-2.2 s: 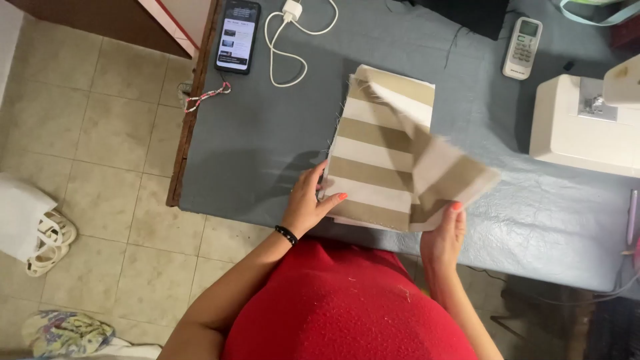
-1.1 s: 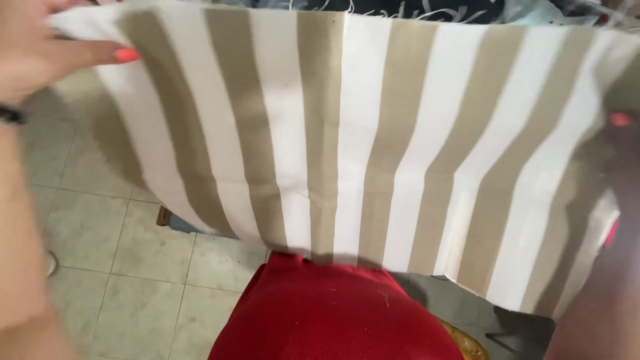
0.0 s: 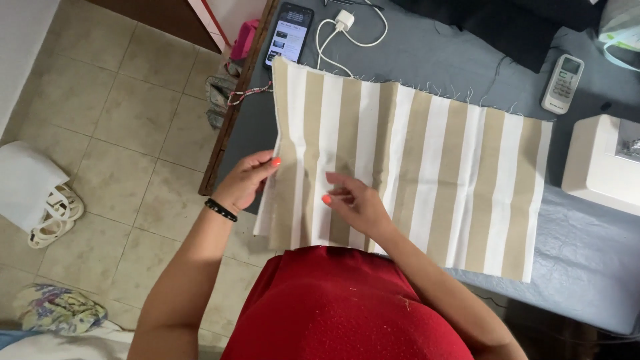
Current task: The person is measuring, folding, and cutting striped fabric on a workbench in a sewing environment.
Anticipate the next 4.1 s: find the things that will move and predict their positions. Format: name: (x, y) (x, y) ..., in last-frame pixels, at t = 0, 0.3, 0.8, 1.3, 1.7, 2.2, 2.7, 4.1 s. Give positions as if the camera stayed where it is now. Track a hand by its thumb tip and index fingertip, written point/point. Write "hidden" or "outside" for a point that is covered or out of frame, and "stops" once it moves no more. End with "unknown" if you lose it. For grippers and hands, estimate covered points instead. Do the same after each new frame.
beige and white striped fabric: (400, 172) (405, 172) (379, 161) (385, 170) (388, 173) (384, 171) (386, 169) (430, 185)
left hand: (278, 162)/(282, 154) (291, 173)/(298, 162) (240, 149)/(230, 114) (254, 144)/(244, 138) (257, 129)/(250, 134) (257, 119)/(248, 124) (268, 131)/(241, 122) (369, 256)/(389, 217)
right hand: (324, 201)/(328, 179) (296, 198)/(313, 162) (355, 188)/(365, 158) (476, 208)/(492, 194) (522, 215)/(523, 226) (520, 217)/(523, 234) (513, 214)/(519, 230) (492, 198)/(497, 196)

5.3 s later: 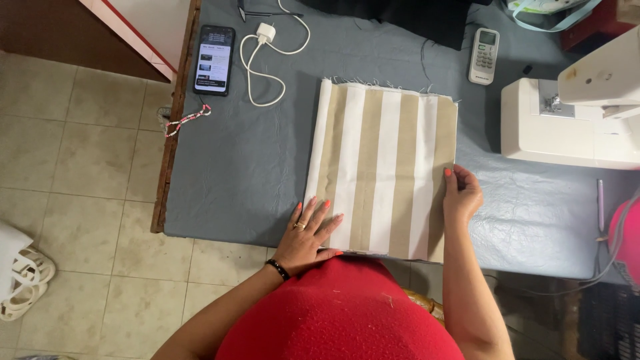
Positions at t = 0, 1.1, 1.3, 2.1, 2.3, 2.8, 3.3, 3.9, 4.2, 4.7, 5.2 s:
beige and white striped fabric: (382, 172) (361, 159) (361, 159) (333, 154) (324, 154) (356, 171) (360, 173) (375, 180) (359, 176) (321, 175) (376, 182)
left hand: (341, 252)/(343, 217) (376, 292)/(409, 277) (353, 269)/(378, 246) (225, 145)/(217, 127) (196, 152)/(185, 143) (213, 150)/(201, 144) (222, 144)/(212, 147) (282, 157)/(277, 178) (252, 174)/(263, 155) (9, 143)/(25, 95) (249, 185)/(267, 148)
right hand: (449, 170)/(454, 169) (421, 139)/(420, 135) (420, 148)/(430, 143) (427, 165)/(436, 151) (467, 194)/(490, 196) (490, 231)/(496, 245) (514, 209)/(496, 222) (313, 172)/(322, 144) (320, 166)/(328, 173) unknown

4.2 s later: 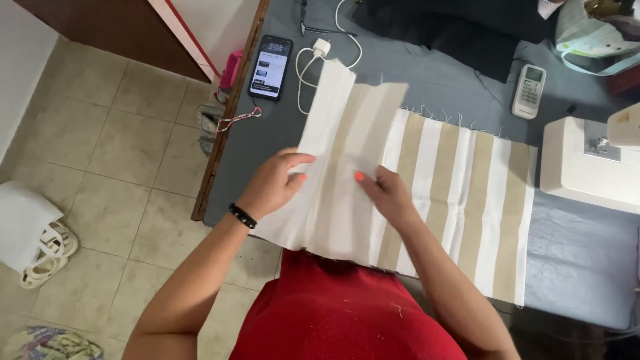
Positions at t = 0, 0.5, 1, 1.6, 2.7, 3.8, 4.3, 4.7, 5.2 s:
beige and white striped fabric: (400, 190) (360, 185) (415, 198) (428, 203) (418, 204) (414, 201) stops
left hand: (298, 176)/(310, 159) (97, 119)/(117, 79) (299, 184)/(319, 152) (396, 227)/(410, 201) (281, 202)/(267, 172) (260, 140)/(252, 133) (308, 159)/(293, 124) (304, 162)/(288, 127) (353, 189)/(355, 163)

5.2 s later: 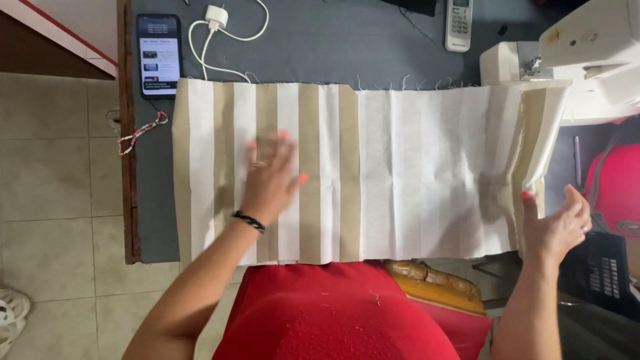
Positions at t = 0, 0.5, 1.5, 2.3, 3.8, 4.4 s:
beige and white striped fabric: (365, 172) (384, 176) (391, 174) (391, 176) (391, 177) (384, 172)
left hand: (301, 177)/(294, 149) (363, 201)/(358, 203) (393, 198)/(385, 205) (381, 207)/(373, 215) (217, 160)/(207, 144) (237, 156)/(204, 128)
right hand: (529, 190)/(559, 189) (578, 196)/(573, 202) (529, 200)/(547, 188) (534, 206)/(553, 191) (378, 147)/(387, 151) (380, 148)/(388, 150)

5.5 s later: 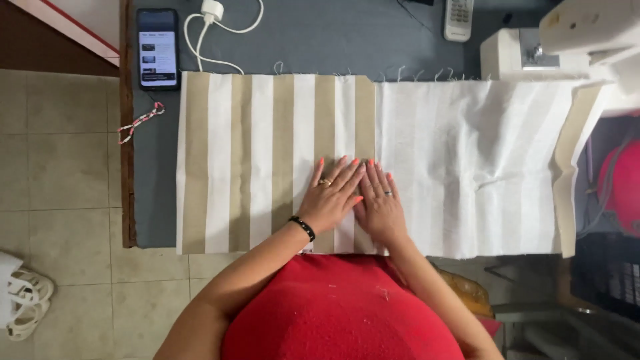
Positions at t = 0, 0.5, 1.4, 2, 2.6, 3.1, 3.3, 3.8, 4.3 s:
beige and white striped fabric: (375, 165) (384, 161) (398, 170) (284, 170) (287, 163) (286, 159) (288, 160) (313, 134) (311, 137)
left hand: (361, 199)/(365, 169) (369, 245)/(374, 204) (360, 238)/(371, 218) (218, 167)/(213, 134) (192, 168)/(185, 148) (187, 166)/(180, 150) (198, 153)/(175, 140) (265, 232)/(265, 242) (266, 225)/(257, 238)
right hand: (354, 201)/(361, 169) (546, 217)/(567, 210) (511, 231)/(504, 218) (304, 193)/(316, 167) (327, 197)/(351, 167) (345, 189)/(368, 163) (378, 175)/(402, 164) (383, 27)/(386, 28) (369, 38)/(371, 40)

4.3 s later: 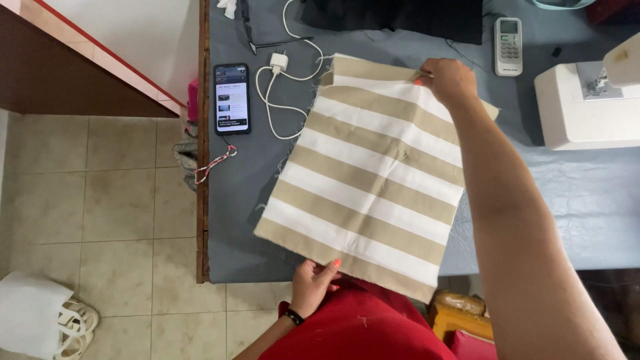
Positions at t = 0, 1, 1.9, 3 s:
beige and white striped fabric: (375, 172) (367, 192) (373, 182) (377, 189)
left hand: (336, 259)/(326, 272) (361, 241)/(347, 203) (366, 177)/(364, 151) (288, 217)/(269, 193)
right hand: (424, 79)/(426, 81) (373, 227)/(389, 193) (364, 191)/(373, 155) (308, 199)/(315, 180)

